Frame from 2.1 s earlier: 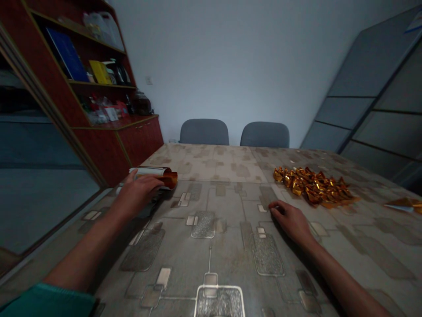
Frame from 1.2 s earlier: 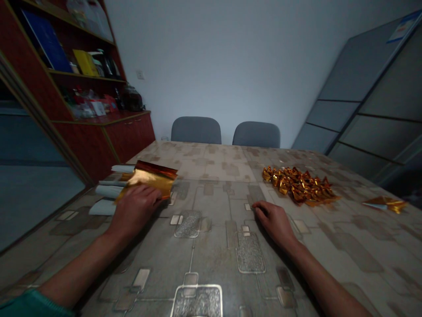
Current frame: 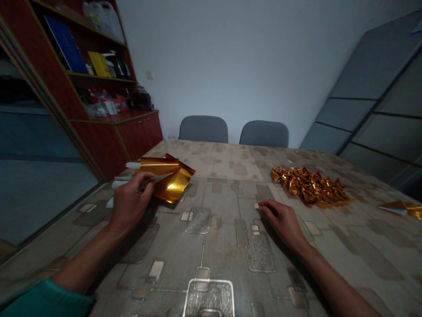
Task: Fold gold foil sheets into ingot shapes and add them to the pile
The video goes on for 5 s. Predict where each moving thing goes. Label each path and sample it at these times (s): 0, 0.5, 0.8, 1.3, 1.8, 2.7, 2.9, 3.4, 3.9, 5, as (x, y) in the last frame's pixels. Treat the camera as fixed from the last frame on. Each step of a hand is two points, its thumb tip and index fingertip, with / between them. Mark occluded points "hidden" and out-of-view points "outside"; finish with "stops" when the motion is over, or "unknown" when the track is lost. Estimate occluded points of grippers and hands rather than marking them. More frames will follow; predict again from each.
gold foil sheet: (157, 167) (155, 162) (195, 192) (234, 225) (230, 238) (236, 246) (235, 245) (230, 245) (233, 238) (235, 238)
left hand: (152, 180)/(153, 176) (151, 181)/(158, 172) (191, 220)/(206, 212) (245, 277)/(247, 263) (206, 249)/(218, 234) (221, 263)/(230, 260) (213, 242)/(224, 241) (216, 247)/(223, 249) (215, 246)/(217, 254) (227, 284)/(239, 246)
right hand: (264, 207)/(257, 207) (259, 209)/(252, 210) (248, 233)/(239, 206) (252, 215)/(245, 213) (251, 256)/(229, 247) (263, 269)/(244, 254) (254, 253)/(246, 260) (255, 271)/(235, 268) (256, 246)/(252, 254) (250, 234)/(256, 240)

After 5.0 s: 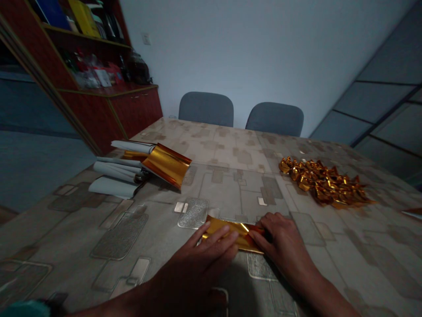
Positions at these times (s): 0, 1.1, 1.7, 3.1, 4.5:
gold foil sheet: (234, 235) (233, 235) (235, 234) (232, 234) (222, 230)
left hand: (221, 287)/(238, 247) (217, 316)/(238, 250) (212, 305)/(238, 252) (220, 281)/(233, 256) (213, 240)/(212, 246)
right hand: (251, 231)/(258, 238) (250, 227)/(257, 234) (239, 257)/(231, 252) (247, 246)/(245, 255) (224, 246)/(229, 245)

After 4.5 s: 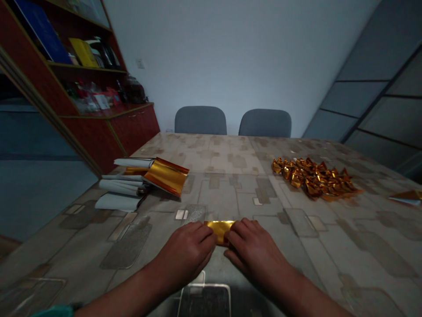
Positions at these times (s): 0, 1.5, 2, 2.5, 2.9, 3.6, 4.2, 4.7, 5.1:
gold foil sheet: (222, 232) (234, 232) (235, 233) (236, 232) (236, 232) (239, 233) (238, 232) (230, 238) (230, 236)
left hand: (213, 242)/(214, 248) (213, 244)/(212, 246) (214, 241)/(211, 245) (211, 240)/(210, 243) (212, 239)/(210, 242) (229, 291)/(237, 251) (228, 289)/(242, 255) (226, 293)/(235, 251) (220, 290)/(234, 250)
right hand: (226, 248)/(230, 246) (237, 244)/(243, 255) (239, 244)/(241, 253) (239, 244)/(242, 253) (239, 244)/(242, 252) (243, 246)/(248, 251) (238, 248)/(224, 247) (237, 243)/(229, 240) (235, 242)/(230, 234)

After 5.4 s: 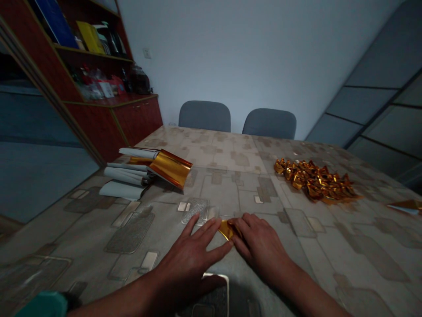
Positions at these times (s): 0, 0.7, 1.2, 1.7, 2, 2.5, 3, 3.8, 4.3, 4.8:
gold foil sheet: (229, 231) (236, 228) (236, 230) (234, 229) (233, 228) (233, 232) (237, 236) (235, 243) (228, 239) (222, 250)
left hand: (217, 283)/(234, 243) (211, 280)/(231, 240) (208, 264)/(225, 233) (203, 244)/(213, 220) (216, 265)/(230, 243) (222, 279)/(236, 250) (215, 256)/(224, 240) (229, 273)/(235, 242) (228, 278)/(226, 258) (217, 243)/(222, 246)
right hand: (234, 237)/(229, 228) (235, 249)/(230, 254) (234, 252)/(240, 263) (236, 251)/(234, 260) (236, 246)/(230, 253) (243, 230)/(233, 223) (251, 228)/(245, 227) (240, 233)/(227, 231) (237, 237)/(230, 237) (229, 268)/(226, 256)

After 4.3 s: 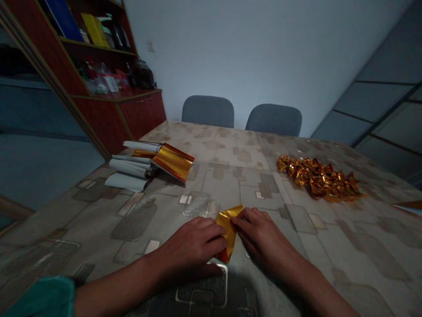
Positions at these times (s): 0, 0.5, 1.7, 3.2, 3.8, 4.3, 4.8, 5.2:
gold foil sheet: (228, 232) (222, 241) (224, 229) (223, 228) (225, 225) (226, 228) (230, 227) (231, 229)
left hand: (227, 268)/(225, 250) (217, 234)/(221, 238) (208, 237)/(207, 240) (205, 230)/(206, 232) (214, 239)/(218, 240) (216, 252)/(228, 243) (216, 254)/(228, 244) (211, 246)/(219, 243)
right hand: (237, 230)/(230, 230) (228, 259)/(225, 248) (228, 241)/(229, 249) (226, 233)/(224, 238) (226, 235)/(225, 237) (231, 234)/(231, 239) (238, 252)/(230, 251) (239, 257)/(235, 255)

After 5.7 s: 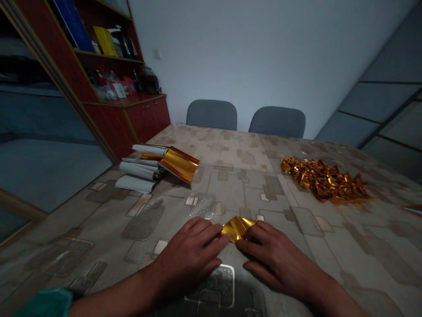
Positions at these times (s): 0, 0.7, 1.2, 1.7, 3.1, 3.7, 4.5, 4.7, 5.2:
gold foil sheet: (237, 229) (240, 230) (234, 229) (234, 230) (229, 234) (226, 232) (235, 246) (234, 242) (233, 240)
left hand: (218, 257)/(228, 241) (234, 241)/(230, 244) (228, 236)/(231, 225) (226, 236)/(234, 222) (227, 220)/(226, 215) (227, 223)/(222, 214) (223, 240)/(228, 252) (225, 237)/(228, 249) (235, 251)/(234, 254)
right hand: (243, 263)/(238, 254) (248, 255)/(245, 263) (247, 223)/(244, 222) (248, 227)/(247, 226) (239, 221)/(247, 238) (237, 231)/(244, 234) (247, 231)/(246, 244) (242, 233)/(243, 244) (238, 244)/(239, 251)

